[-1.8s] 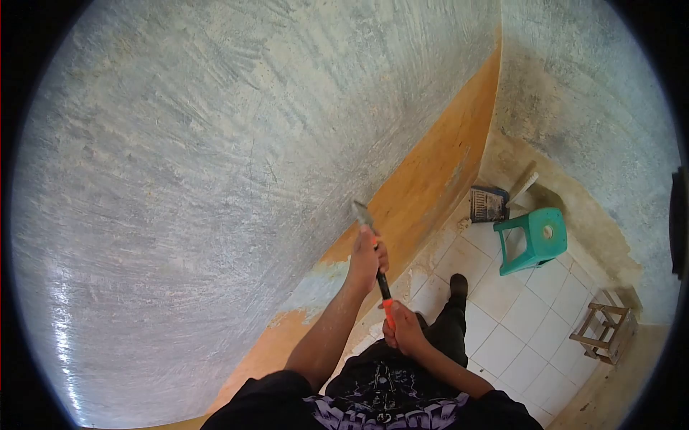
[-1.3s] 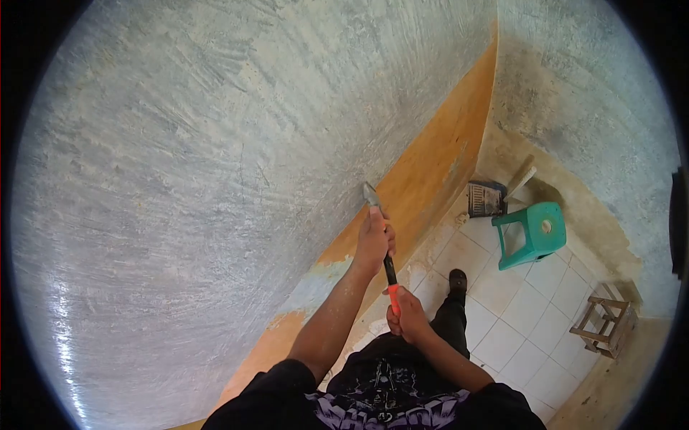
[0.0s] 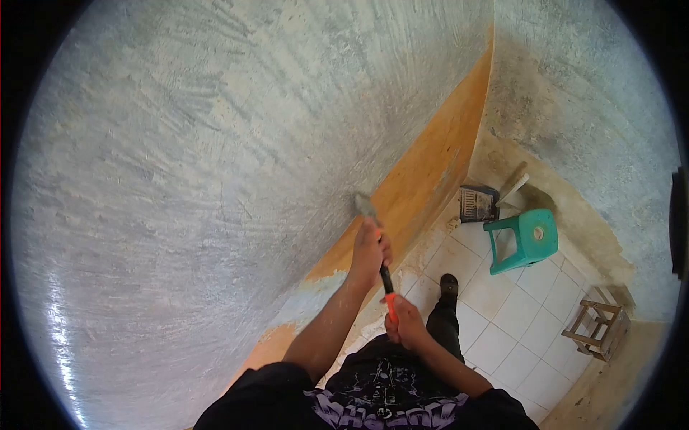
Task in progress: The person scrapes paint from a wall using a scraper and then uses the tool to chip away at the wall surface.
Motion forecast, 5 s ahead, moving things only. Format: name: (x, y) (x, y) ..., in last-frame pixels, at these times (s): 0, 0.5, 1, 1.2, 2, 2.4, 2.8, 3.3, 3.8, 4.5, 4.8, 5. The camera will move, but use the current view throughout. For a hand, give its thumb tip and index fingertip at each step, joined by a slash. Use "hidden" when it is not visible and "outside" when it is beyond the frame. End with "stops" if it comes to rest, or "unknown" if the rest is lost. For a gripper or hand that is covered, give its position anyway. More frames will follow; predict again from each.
scraper with black and orange handle: (383, 263) (379, 269) (378, 272) (386, 258) (383, 269) (382, 269) (390, 254) (394, 251) (410, 225) (406, 245) (395, 261) (396, 260)
left hand: (365, 218)/(381, 228) (361, 223)/(377, 232) (360, 228)/(376, 237) (366, 217)/(383, 227) (361, 227)/(377, 236) (364, 221)/(380, 231) (372, 209)/(387, 219) (377, 205)/(392, 215) (395, 178)/(408, 190) (383, 204)/(398, 212) (371, 220)/(387, 227) (373, 219)/(391, 226)
right hand: (398, 296)/(381, 303) (395, 301)/(378, 309) (397, 302)/(379, 310) (399, 295)/(381, 302) (398, 300)/(383, 309) (397, 300)/(381, 309) (402, 288)/(385, 296) (409, 284)/(392, 294) (423, 259)/(405, 270) (422, 283)/(418, 274) (413, 296)/(408, 289) (414, 297)/(411, 288)

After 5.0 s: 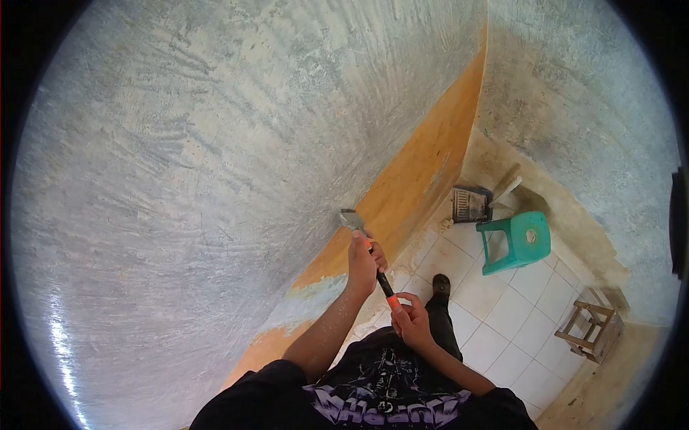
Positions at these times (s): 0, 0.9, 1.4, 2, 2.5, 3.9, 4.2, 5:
scraper with black and orange handle: (379, 271) (381, 259) (392, 245) (394, 242) (404, 227) (426, 202) stops
left hand: (355, 231)/(373, 238) (364, 214)/(380, 224) (375, 199)/(389, 210) (379, 193)/(392, 205) (389, 179)/(402, 193) (408, 154)/(420, 167) stops
right hand: (397, 306)/(394, 297) (394, 296)/(389, 283) (402, 282)/(394, 272) (405, 279)/(394, 270) (415, 265)/(403, 258) (437, 241)/(425, 236) (436, 242)/(424, 240) (432, 240)/(421, 234)

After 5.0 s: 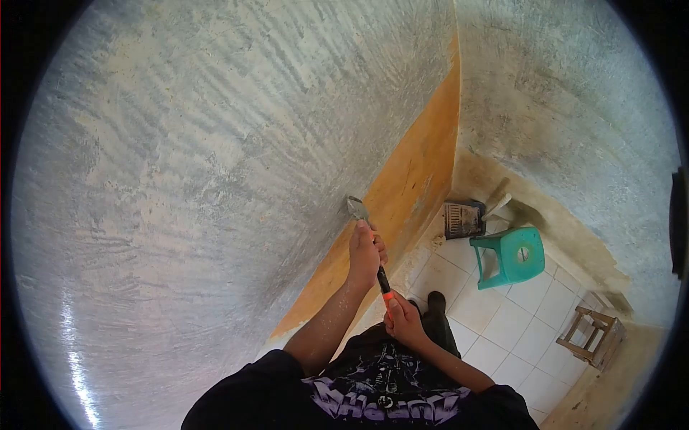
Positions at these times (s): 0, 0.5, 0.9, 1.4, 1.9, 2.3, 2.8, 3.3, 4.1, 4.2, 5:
scraper with black and orange handle: (380, 266) (382, 258) (382, 261) (382, 262) (386, 249) (390, 240) (396, 235) (396, 237) (410, 215) (400, 232) (382, 255)
left hand: (359, 221)/(375, 231) (363, 214)/(377, 223) (362, 218)/(377, 227) (364, 215)/(379, 225) (370, 201)/(385, 211) (374, 192)/(389, 203) (379, 188)/(393, 199) (379, 189)/(393, 200) (391, 169)/(404, 178) (381, 187)/(396, 196) (364, 211)/(380, 221)
right hand: (391, 300)/(383, 290) (392, 293)/(383, 287) (392, 296)/(383, 290) (394, 296)/(383, 289) (395, 284)/(386, 279) (400, 277)/(389, 272) (407, 272)/(394, 271) (410, 271)/(395, 268) (423, 253)/(410, 250) (415, 271)/(404, 267) (392, 292)/(385, 281)

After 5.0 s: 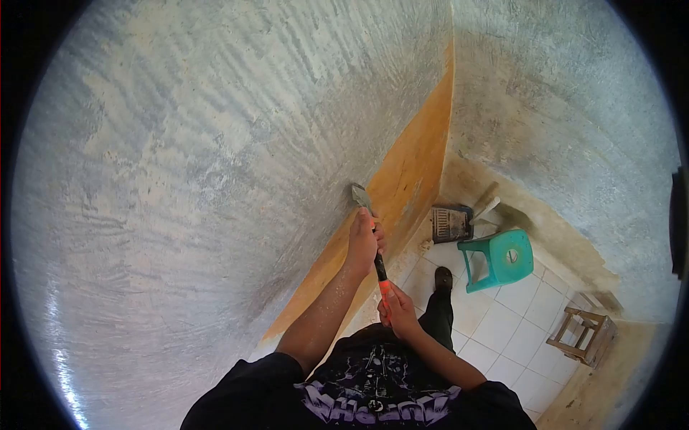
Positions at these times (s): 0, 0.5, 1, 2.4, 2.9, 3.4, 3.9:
scraper with black and orange handle: (378, 253) (387, 240) (402, 223) (410, 214) (411, 212) (409, 210) (416, 193)
left hand: (362, 208)/(376, 218) (371, 193)/(384, 206) (385, 175)/(398, 188) (391, 167)/(404, 179) (392, 167)/(405, 178) (392, 163)/(405, 174) (400, 148)/(413, 159)
right hand: (389, 290)/(380, 280) (396, 276)/(384, 271) (413, 256)/(399, 255) (424, 245)/(408, 249) (425, 245)/(408, 249) (423, 243)/(407, 246) (430, 227)/(412, 231)

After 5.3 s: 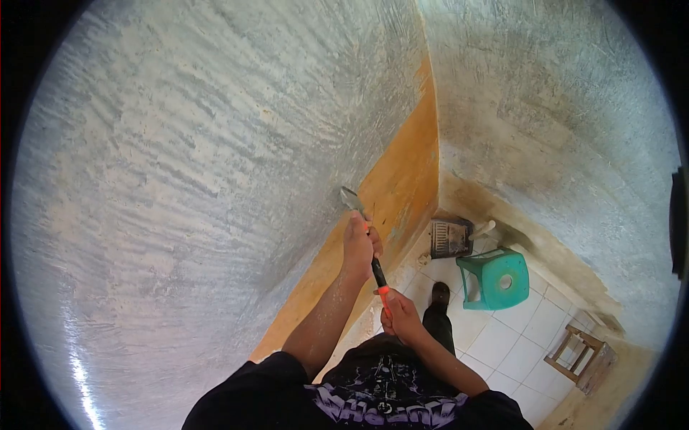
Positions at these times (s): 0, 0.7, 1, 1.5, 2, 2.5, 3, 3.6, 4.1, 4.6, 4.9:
scraper with black and orange handle: (375, 258) (383, 249) (385, 249) (378, 257) (381, 249) (381, 251) (384, 245) (388, 242) (391, 235) (397, 228) (401, 215)
left hand: (354, 211)/(371, 220) (361, 201)/(378, 211) (358, 205)/(377, 212) (354, 212)/(371, 219) (356, 204)/(377, 212) (356, 202)/(377, 211) (360, 199)/(380, 209) (363, 196)/(382, 206) (367, 184)/(386, 194) (372, 180)/(391, 190) (377, 170)/(395, 181)
right hand: (391, 290)/(375, 292) (399, 283)/(385, 287) (402, 283)/(389, 284) (392, 294)/(391, 282) (397, 287)/(393, 275) (397, 287)/(393, 276) (400, 286)/(396, 275) (405, 281)/(398, 272) (407, 272)/(401, 263) (412, 268)/(406, 259) (416, 256)/(411, 249)

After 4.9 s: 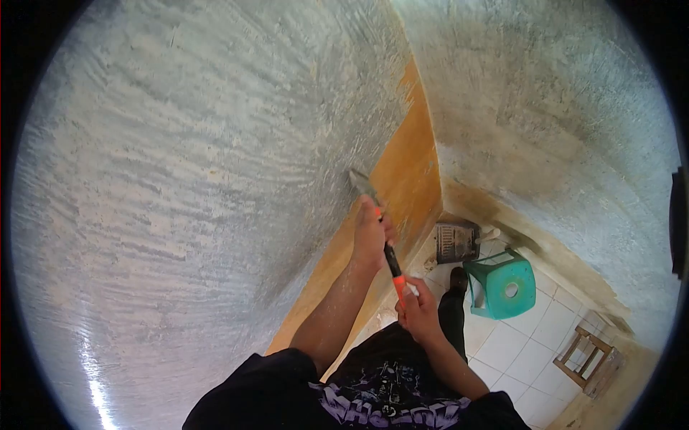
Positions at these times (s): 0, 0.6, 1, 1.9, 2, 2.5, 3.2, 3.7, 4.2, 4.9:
scraper with black and orange handle: (388, 246) (396, 231) (407, 219) (372, 277) (373, 273) (374, 271) (383, 260) (392, 240) (399, 246) (392, 258)
left hand: (359, 200)/(380, 209) (374, 175)/(395, 185) (381, 169)/(402, 181) (345, 234)/(367, 242) (348, 228)/(368, 238) (351, 224)/(373, 233) (358, 214)/(379, 221) (371, 192)/(389, 202) (370, 214)/(390, 219) (359, 250)/(373, 245)
right hand: (404, 289)/(400, 279) (415, 271)/(410, 262) (425, 263)/(418, 254) (390, 316)/(388, 302) (390, 311)/(388, 298) (391, 310)/(387, 298) (398, 297)/(394, 286) (406, 280)/(401, 270) (434, 287)/(431, 272) (447, 273)/(446, 281)

